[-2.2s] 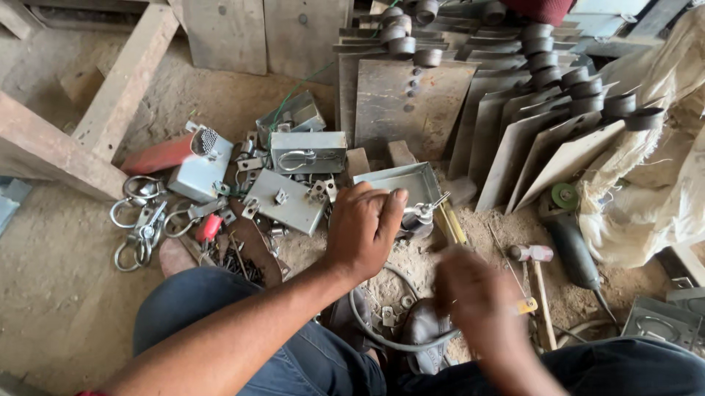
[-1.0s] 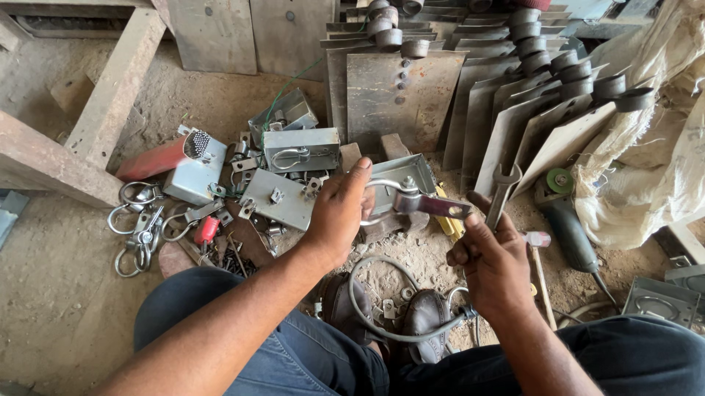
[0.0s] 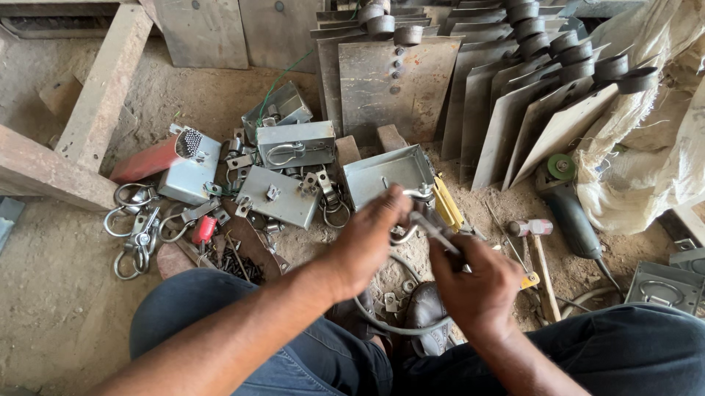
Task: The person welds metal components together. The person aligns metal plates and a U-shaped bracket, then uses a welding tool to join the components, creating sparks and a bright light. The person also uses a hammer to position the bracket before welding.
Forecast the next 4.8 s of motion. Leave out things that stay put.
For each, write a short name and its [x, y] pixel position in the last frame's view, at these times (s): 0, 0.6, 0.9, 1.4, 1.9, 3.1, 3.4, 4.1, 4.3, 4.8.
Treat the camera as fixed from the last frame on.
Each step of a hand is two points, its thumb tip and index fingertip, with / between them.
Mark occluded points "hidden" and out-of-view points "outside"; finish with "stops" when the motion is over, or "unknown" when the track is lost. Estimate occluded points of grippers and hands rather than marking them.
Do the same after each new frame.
steel U-shackle with bracket: [412, 216] [438, 198] [444, 200] [436, 200] [404, 184] [432, 206] [439, 235] [437, 247] [443, 239] [434, 228]
open-ended wrench: [438, 235] [556, 177] [528, 183] [496, 193] hidden [474, 231] [524, 200] [456, 265] [527, 217] [490, 207]
left hand: [391, 190]/[399, 227] [393, 185]/[399, 200] [441, 275]/[420, 178] [442, 245]/[423, 190] [385, 231]/[384, 212] [416, 247]/[411, 202] [393, 273]/[410, 212] [400, 274]/[412, 214] [414, 285]/[412, 219] [410, 207]/[411, 219]
right hand: [436, 240]/[448, 244] [522, 197]/[516, 207] [512, 203]/[511, 213] [486, 206]/[476, 221] [505, 217]/[494, 227] [505, 224]/[459, 239] [492, 220]/[497, 224] [434, 259]/[449, 249] [493, 235]/[496, 241] [496, 217]/[482, 223]

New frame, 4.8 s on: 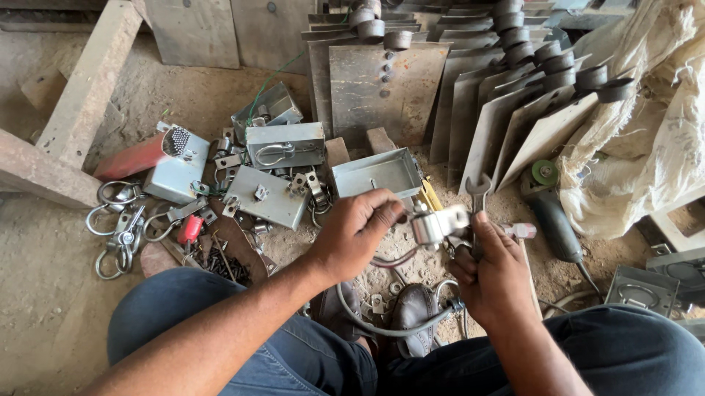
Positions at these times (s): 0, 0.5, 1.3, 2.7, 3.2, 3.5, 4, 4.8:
steel U-shackle with bracket: [423, 229] [391, 219] [363, 215] [432, 231] [397, 206] [388, 168] [380, 173] [377, 176]
open-ended wrench: [478, 209] [434, 235] hidden [367, 291] stops
wooden-handled hammer: [522, 244] [522, 244] [522, 244] [522, 244] [522, 244] [522, 244] [546, 236] [574, 226]
left hand: [400, 207]/[401, 219] [378, 191]/[370, 209] [364, 221]/[371, 212] [420, 229]/[418, 213] [391, 187]/[394, 196] [374, 147]/[374, 159] [365, 158]/[362, 168] [364, 161]/[352, 171]
right hand: [484, 218]/[470, 225] [463, 254]/[458, 255] [398, 265]/[416, 233] [418, 233]/[443, 218] [422, 229]/[450, 176] [516, 195]/[536, 196] [517, 258]/[538, 268] [542, 245]/[536, 258]

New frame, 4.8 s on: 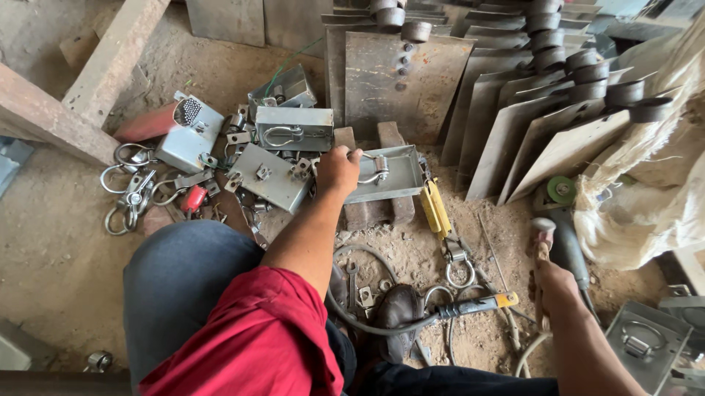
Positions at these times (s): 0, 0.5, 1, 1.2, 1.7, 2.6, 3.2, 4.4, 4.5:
wooden-handled hammer: [543, 244] [491, 221] [568, 134] [546, 148] [417, 130] [404, 161] [508, 197] [388, 172] [389, 171]
left hand: [361, 151]/[348, 160] [356, 147]/[348, 158] [355, 148]/[346, 159] [353, 148]/[345, 158] [359, 147]/[352, 157] [365, 151]/[359, 162] [365, 149]/[357, 161] [366, 176]/[332, 172] [364, 176]/[332, 172]
right hand: [538, 262]/[530, 274] [499, 252]/[488, 263] [560, 178]/[547, 166] [457, 176]/[461, 181] [444, 162]/[442, 183] [416, 196]/[421, 217] [487, 159]/[480, 159] [403, 210]/[407, 231] [403, 210]/[407, 231]

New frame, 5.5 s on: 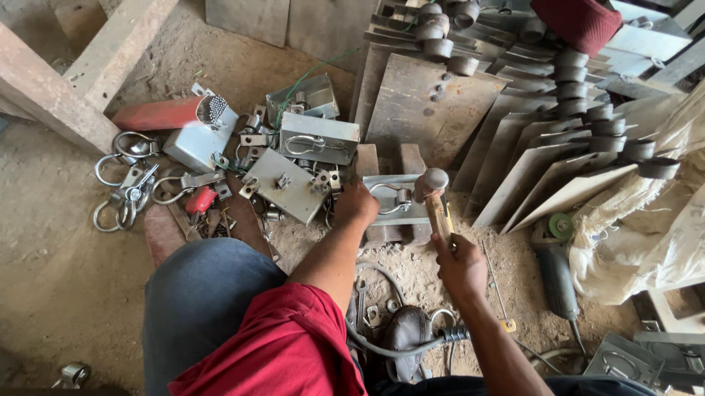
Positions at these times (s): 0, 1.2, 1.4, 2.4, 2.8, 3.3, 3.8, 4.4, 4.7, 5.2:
steel U-shackle with bracket: [393, 198] [394, 200] [395, 197] [397, 197] [394, 202] [393, 200] [393, 201] [396, 199] [401, 201] [425, 208]
wooden-handled hammer: [435, 202] [525, 163] [498, 193] [432, 194] [441, 193] [433, 198] [447, 182] [466, 210] [426, 289] [409, 300]
left hand: [368, 199]/[353, 176] [369, 197]/[352, 189] [369, 194]/[357, 185] [370, 192]/[358, 185] [367, 197]/[357, 186] [367, 197]/[356, 184] [373, 198]/[361, 192] [372, 192]/[370, 179] [395, 178]/[392, 159] [417, 199]/[418, 200]
right hand: [438, 237]/[437, 250] [500, 204]/[494, 213] [472, 224]/[478, 219] [430, 231]/[440, 244] [443, 225]/[447, 245] [435, 227]/[439, 252] [451, 219]/[458, 238] [482, 254]/[502, 255] [449, 307]/[463, 307] [401, 301]/[438, 320]

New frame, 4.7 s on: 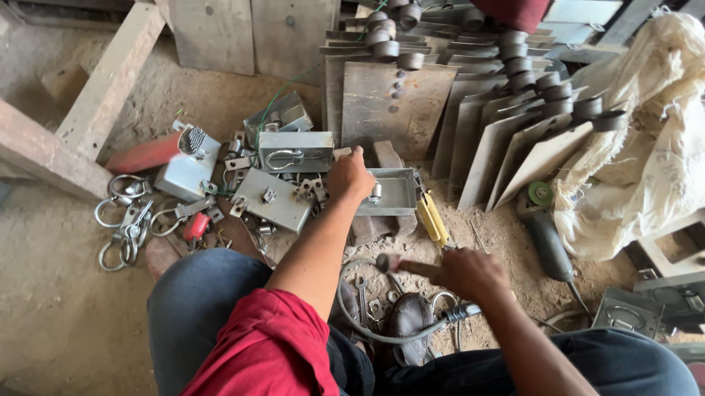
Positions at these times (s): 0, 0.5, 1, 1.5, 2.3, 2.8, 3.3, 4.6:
steel U-shackle with bracket: [374, 191] [397, 193] [396, 193] [372, 186] [362, 191] [370, 193] [397, 191] [379, 191]
wooden-handled hammer: [410, 266] [394, 282] [393, 296] [390, 296] [401, 299] stops
open galvanized metal box: [386, 191] [386, 191] [386, 191] [386, 191] [386, 191] [382, 192] [408, 190] [357, 181]
yellow and black welding electrode holder: [467, 311] [467, 311] [467, 311] [467, 311] [467, 311] [467, 311] [467, 311] [484, 302]
left hand: [365, 171]/[359, 155] [388, 186]/[389, 187] [386, 214]/[390, 211] [374, 182]/[362, 185] [346, 188]/[332, 176] [334, 195]/[341, 198] [391, 218]/[381, 200] [351, 137]/[342, 164]
right hand: [433, 279]/[447, 277] [389, 282]/[428, 295] [391, 301]/[413, 297] [389, 290]/[395, 275] [388, 280]/[396, 260] [388, 272]/[397, 253] [475, 211]/[477, 203] [482, 299]/[476, 306]

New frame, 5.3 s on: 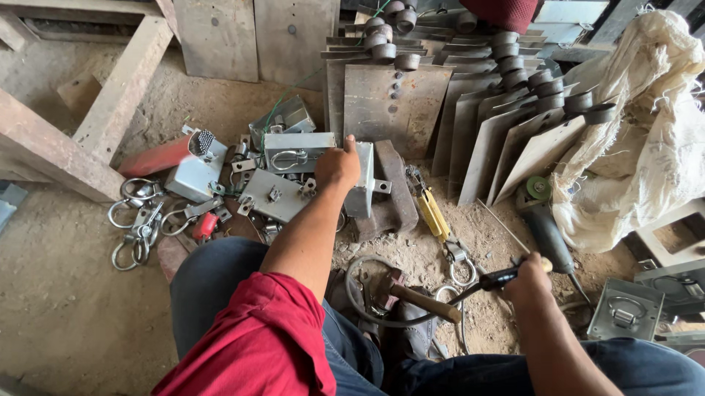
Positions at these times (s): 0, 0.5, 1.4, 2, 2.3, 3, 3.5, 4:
yellow and black welding electrode holder: [518, 273] [512, 221] [439, 244] [442, 251] [450, 251] [443, 245] stops
right hand: [524, 251]/[520, 260] [497, 217]/[506, 217] [414, 263]/[439, 256] [418, 271]/[441, 247] [421, 264]/[442, 249] [415, 262]/[437, 255] stops

